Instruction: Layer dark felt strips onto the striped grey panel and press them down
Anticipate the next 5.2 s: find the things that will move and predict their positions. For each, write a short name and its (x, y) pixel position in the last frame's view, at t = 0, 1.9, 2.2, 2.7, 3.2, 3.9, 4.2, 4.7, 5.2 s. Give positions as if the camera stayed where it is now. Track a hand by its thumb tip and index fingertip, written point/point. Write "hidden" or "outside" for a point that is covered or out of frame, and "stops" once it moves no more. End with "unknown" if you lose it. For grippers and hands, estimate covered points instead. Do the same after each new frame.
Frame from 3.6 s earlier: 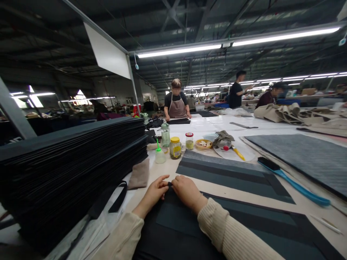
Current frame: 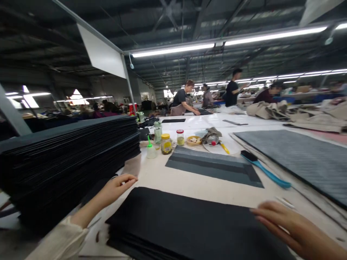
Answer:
dark grey striped fabric panel with black back: (211, 166) (172, 172) (193, 192) (195, 192) (199, 193) (197, 193) (195, 194) (193, 194) (193, 197)
left hand: (137, 181)/(138, 183) (212, 159)/(213, 162) (263, 220)/(265, 217) (235, 191)/(236, 187) (251, 184)/(253, 187) (253, 190)/(256, 194) (250, 187)/(255, 191) (233, 185)/(240, 188) (227, 185)/(234, 189)
right hand: (260, 225)/(251, 215) (277, 193)/(271, 189) (282, 190)/(273, 186) (264, 198)/(259, 197) (265, 197)/(261, 198) (267, 194)/(259, 182) (262, 196)/(250, 183) (261, 196)/(248, 190) (257, 195)/(250, 195)

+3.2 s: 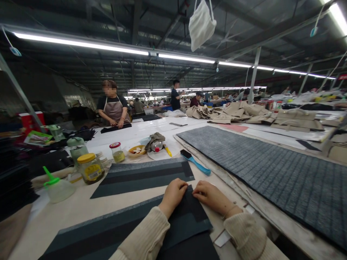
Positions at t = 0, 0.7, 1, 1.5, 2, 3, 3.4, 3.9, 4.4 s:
dark grey striped fabric panel with black back: (136, 225) (133, 228) (131, 231) (127, 233) (127, 237) (123, 239) (126, 237) stops
left hand: (186, 186)/(189, 187) (187, 191)/(191, 193) (185, 190)/(190, 191) (171, 195)/(177, 195) (165, 198)/(173, 199) (158, 202)/(165, 202) (163, 207)/(171, 201) (163, 209)/(172, 202) (163, 208)/(168, 199)
right hand: (195, 195)/(193, 197) (196, 191)/(191, 181) (193, 195)/(185, 185) (192, 196)/(184, 193) (190, 196)/(186, 198) (173, 201)/(170, 203) (179, 196)/(178, 199) (178, 192)/(177, 195) (177, 193)/(176, 195)

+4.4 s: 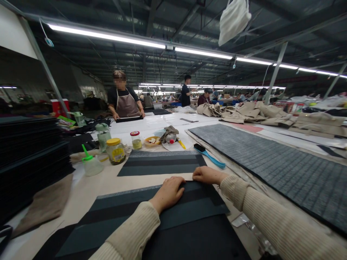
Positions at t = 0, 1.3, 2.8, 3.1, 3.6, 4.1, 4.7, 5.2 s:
dark grey striped fabric panel with black back: (149, 209) (150, 209) (162, 208) (166, 206) (169, 204) (170, 205) (173, 207) (174, 206)
left hand: (183, 190)/(186, 183) (174, 185)/(180, 187) (166, 187)/(173, 188) (163, 188)/(168, 190) (155, 191)/(159, 193) (143, 194)/(148, 196) (129, 199)/(136, 199) (116, 203)/(123, 203)
right hand: (194, 179)/(193, 181) (187, 187)/(186, 189) (181, 187)/(179, 188) (176, 189)/(175, 192) (166, 191)/(161, 194) (155, 193)/(152, 198) (141, 198)/(138, 201) (130, 200)/(127, 205)

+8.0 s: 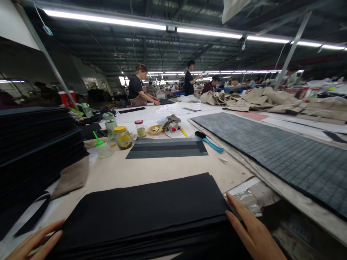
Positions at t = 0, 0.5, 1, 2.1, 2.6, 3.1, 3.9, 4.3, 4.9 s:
dark grey striped fabric panel with black back: (149, 206) (147, 202) (200, 184) stops
dark grey striped fabric panel with black back: (167, 147) (167, 147) (167, 147) (167, 148) (143, 131) (92, 142) (158, 179) stops
right hand: (229, 218)/(226, 194) (227, 216)/(223, 195) (202, 162)/(197, 160) (208, 144)/(207, 145) (199, 152)/(196, 150) (199, 150)/(196, 150) (207, 160)/(208, 160) (208, 163)/(205, 164) (209, 163)/(203, 153)

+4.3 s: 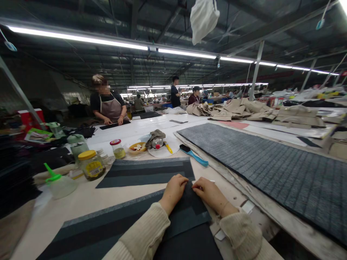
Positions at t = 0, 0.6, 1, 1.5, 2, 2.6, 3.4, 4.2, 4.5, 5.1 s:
dark grey striped fabric panel with black back: (134, 222) (134, 222) (132, 225) (127, 230) (125, 231) (129, 230) (132, 229) (132, 233) (143, 227) (143, 228)
left hand: (186, 182)/(190, 182) (188, 188)/(191, 189) (184, 187)/(189, 188) (175, 192)/(179, 194) (163, 197)/(168, 197) (151, 200)/(156, 201) (139, 207)/(144, 207) (110, 214)/(118, 214) (109, 217)/(115, 217) (92, 222)/(99, 224)
right hand: (196, 190)/(193, 190) (197, 190)/(190, 177) (194, 189)/(186, 181) (190, 192)/(185, 193) (181, 194)/(177, 194) (172, 196)/(169, 199) (148, 205)/(147, 207) (133, 211)/(133, 214) (117, 217)/(116, 220) (104, 222)/(103, 225)

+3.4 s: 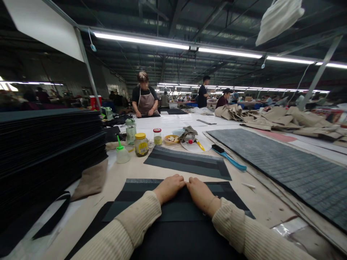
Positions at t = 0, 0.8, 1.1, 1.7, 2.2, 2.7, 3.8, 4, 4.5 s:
dark grey striped fabric panel with black back: (178, 200) (178, 203) (187, 202) (188, 202) (188, 203) (184, 205) (179, 205) (177, 204) (166, 181)
left hand: (181, 185)/(184, 187) (159, 184)/(164, 186) (158, 186)/(161, 188) (147, 185)/(151, 188) (134, 186)/(139, 189) (121, 188)/(130, 189) (125, 189)/(128, 189) (122, 187)/(125, 187) (72, 194)/(83, 187)
right hand: (190, 186)/(187, 188) (179, 187)/(176, 190) (166, 187)/(163, 190) (157, 188)/(154, 190) (149, 187)/(146, 190) (141, 188)/(137, 191) (137, 189)/(137, 189) (153, 187)/(155, 189) (255, 196)/(239, 183)

